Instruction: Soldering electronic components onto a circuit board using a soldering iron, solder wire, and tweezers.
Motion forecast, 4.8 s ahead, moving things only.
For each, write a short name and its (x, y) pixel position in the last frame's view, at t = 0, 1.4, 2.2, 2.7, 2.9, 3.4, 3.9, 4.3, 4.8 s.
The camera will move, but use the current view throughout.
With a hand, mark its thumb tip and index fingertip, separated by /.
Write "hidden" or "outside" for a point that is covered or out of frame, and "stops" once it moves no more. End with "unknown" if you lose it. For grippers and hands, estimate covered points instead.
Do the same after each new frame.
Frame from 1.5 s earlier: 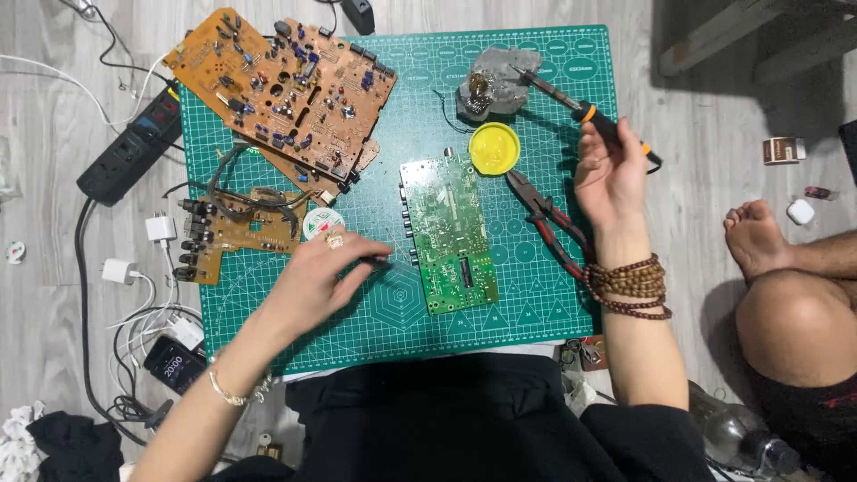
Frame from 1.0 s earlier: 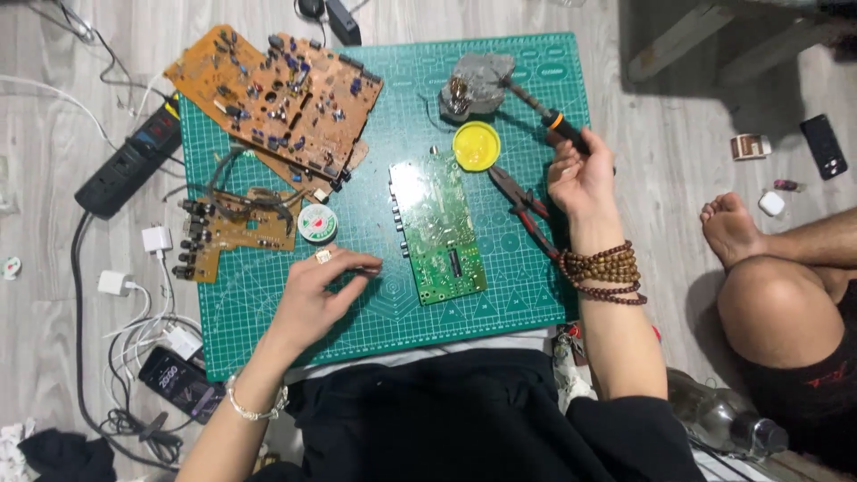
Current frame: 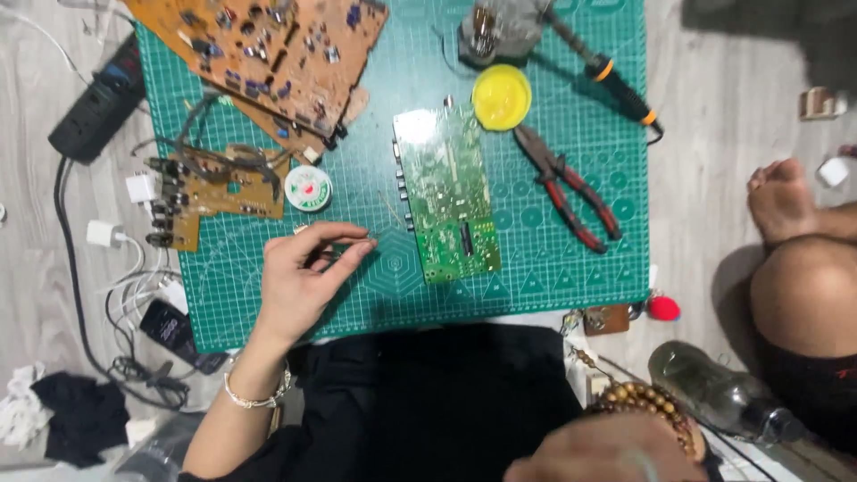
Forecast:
black tweezers: (340, 242) (376, 293) (312, 237) (346, 282) (386, 306) (469, 314) (478, 321) hidden hidden
short thin wire piece: hidden (418, 295) hidden hidden hidden hidden hidden hidden (489, 312)
left hand: (365, 251)/(364, 234) (398, 305)/(401, 275) (327, 240)/(320, 223) (362, 272)/(364, 261) (404, 301)/(405, 289) (466, 297)/(470, 281) (469, 297)/(476, 290) (486, 333)/(489, 322) (481, 317)/(486, 305)
right hand: (566, 458)/(543, 472) (430, 302)/(430, 290) (537, 224)/(533, 193) (513, 294)/(508, 287) (515, 290)/(515, 300) (518, 294)/(515, 290) (526, 228)/(526, 211) (505, 313)/(500, 300) (487, 321)/(489, 305)

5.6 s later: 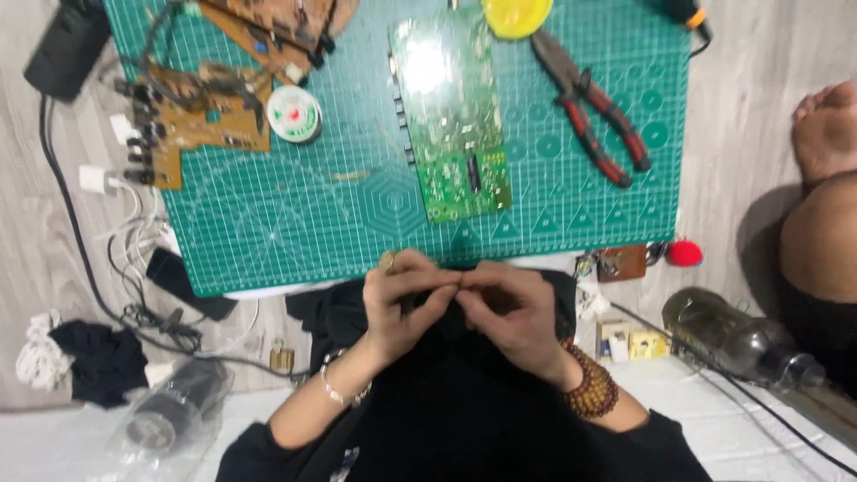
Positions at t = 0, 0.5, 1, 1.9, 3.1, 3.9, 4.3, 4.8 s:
black tweezers: hidden hidden hidden (360, 350) (417, 374) (404, 305) (415, 355) (429, 345)
short thin wire piece: hidden hidden hidden (421, 273) (455, 289) stops
left hand: (454, 290)/(456, 278) (179, 304)/(198, 296) (209, 296)/(170, 279) (421, 299)/(410, 271) (450, 293)/(448, 290) (446, 294)/(444, 296) (445, 287)/(448, 284) (452, 284)/(446, 282)
right hand: (460, 297)/(458, 286) (464, 268)/(459, 262) (461, 253)/(459, 248) (431, 266)/(426, 267) (456, 284)/(456, 286) (455, 285)/(466, 284) (459, 281)/(462, 281) (448, 289)/(458, 288)

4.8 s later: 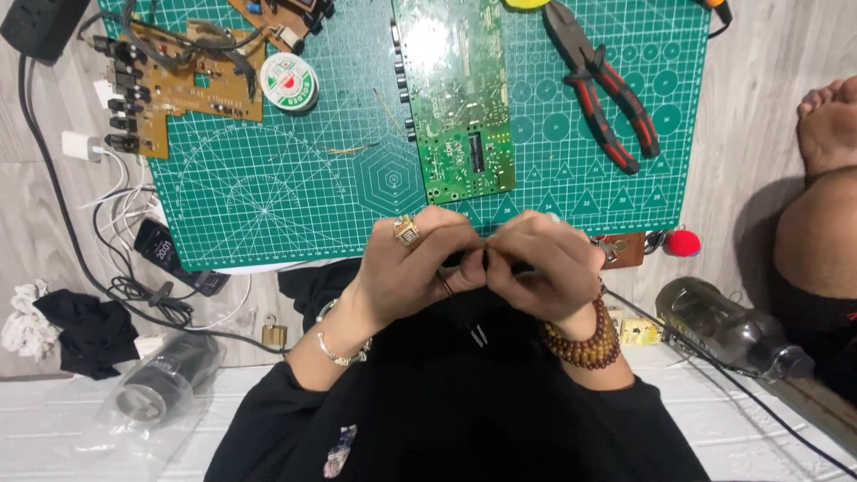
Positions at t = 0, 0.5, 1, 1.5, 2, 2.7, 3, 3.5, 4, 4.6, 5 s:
black tweezers: (458, 305) (448, 293) (454, 302) (446, 265) (427, 253) (420, 251) (417, 250) (411, 253) (397, 246) (407, 260) (418, 278)
short thin wire piece: (485, 246) (493, 231) (497, 237) (491, 245) hidden hidden hidden (470, 255) (458, 255) (461, 254) (471, 249)
left hand: (484, 244)/(479, 241) (480, 234)/(485, 223) (487, 241)/(491, 240) (482, 243)/(483, 249) (473, 249)/(469, 263) (456, 235)/(448, 254) (461, 243)/(453, 261) (455, 274)/(452, 272) (445, 261)/(440, 268) (448, 263)/(445, 268) (456, 247)/(456, 239)
right hand: (480, 249)/(490, 248) (496, 235)/(501, 235) (498, 229)/(501, 232) (496, 236)/(497, 239) (509, 240)/(508, 241) (505, 238)/(517, 250) (476, 252)/(481, 231) (486, 250)/(490, 253) (463, 272)/(473, 260) (472, 257)/(476, 257) (478, 252)/(488, 255)

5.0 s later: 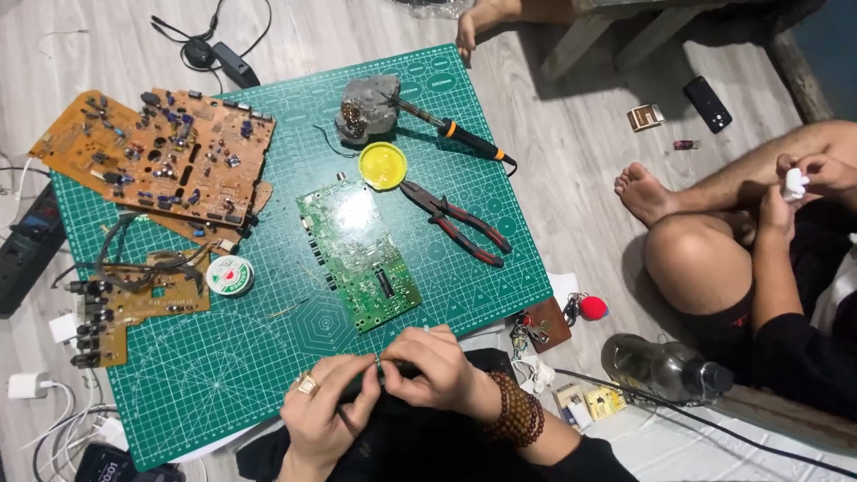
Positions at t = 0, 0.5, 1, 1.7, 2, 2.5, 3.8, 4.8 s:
black tweezers: (349, 402) (364, 417) (361, 410) (367, 406) (373, 402) (384, 404) (385, 415) (386, 413)
left hand: (372, 368)/(367, 359) (371, 361)/(364, 360) (371, 360)/(359, 358) (370, 361)/(360, 362) (370, 360)/(363, 359) (375, 359)/(371, 361) (386, 367)/(378, 372) (388, 363)/(379, 371)

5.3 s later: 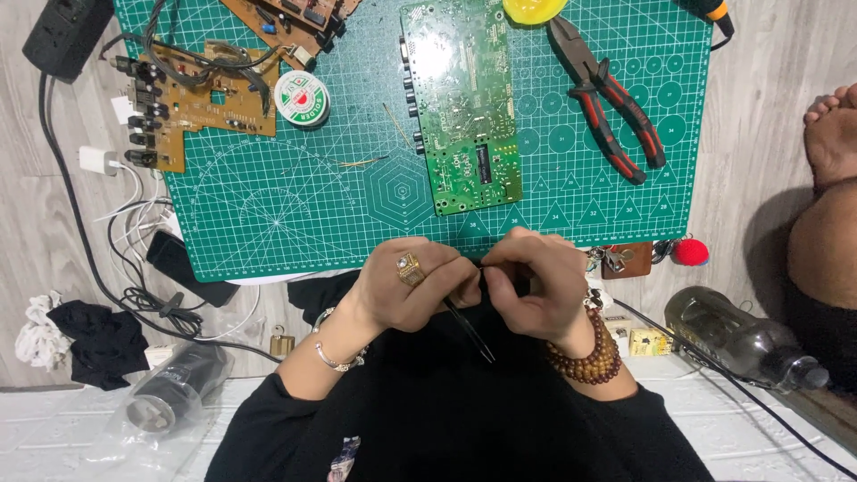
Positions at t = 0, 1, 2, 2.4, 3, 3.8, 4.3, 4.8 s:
black tweezers: (465, 325) (469, 307) (444, 314) (443, 312) (431, 305) (448, 304) (442, 315) (452, 309)
short thin wire piece: (479, 266) (471, 253) (467, 249) (467, 249) (470, 252) (464, 245) (466, 249) (469, 253)
left hand: (484, 270)/(472, 271) (468, 256)/(467, 263) (462, 250)/(461, 248) (465, 242)/(459, 251) (457, 254)/(459, 246) (462, 249)/(458, 246) (449, 251)/(457, 246) (463, 254)/(463, 246)
right hand: (485, 262)/(481, 263) (473, 254)/(466, 254) (470, 258)/(476, 263) (467, 257)/(481, 265) (475, 261)/(481, 263) (466, 257)/(471, 250) (486, 251)/(482, 239) (474, 250)/(467, 251)

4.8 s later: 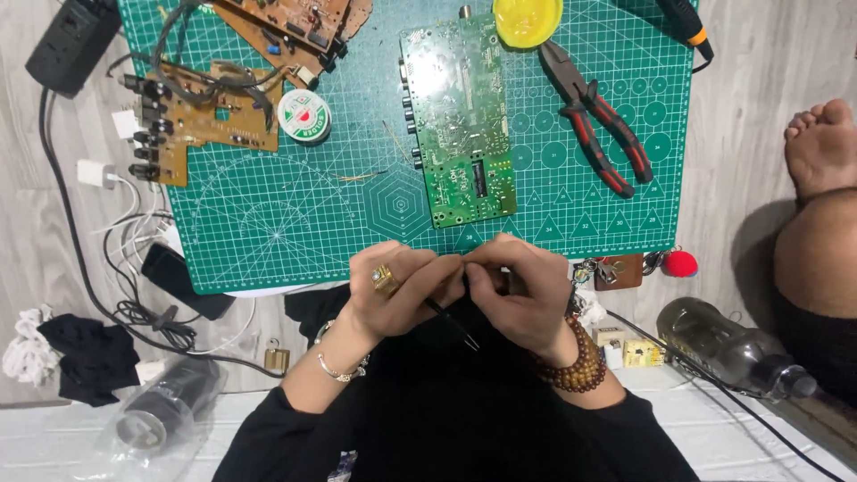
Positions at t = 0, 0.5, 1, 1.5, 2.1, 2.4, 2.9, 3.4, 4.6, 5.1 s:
black tweezers: (447, 320) (437, 318) (447, 326) (440, 322) (420, 321) (438, 321) (460, 338) (433, 327) (447, 319) (437, 310)
short thin wire piece: (463, 265) (466, 258) (462, 267) (474, 265) (490, 257) (480, 258) (471, 274) (468, 255) (462, 254) (476, 236)
left hand: (458, 266)/(458, 258) (450, 266)/(448, 260) (461, 264)/(455, 261) (471, 268)/(467, 256) (458, 270)/(451, 270) (470, 267)/(470, 252) (468, 279)/(466, 269) (452, 272)/(443, 267) (451, 261)/(441, 261) (447, 255)/(440, 249)
right hand: (468, 262)/(462, 263) (477, 254)/(475, 258) (461, 259)/(463, 265) (477, 261)/(479, 261) (494, 252)/(506, 259) (490, 255)/(491, 254) (474, 266)/(474, 269) (481, 255)/(484, 248) (470, 253)/(472, 247) (482, 252)/(484, 235)

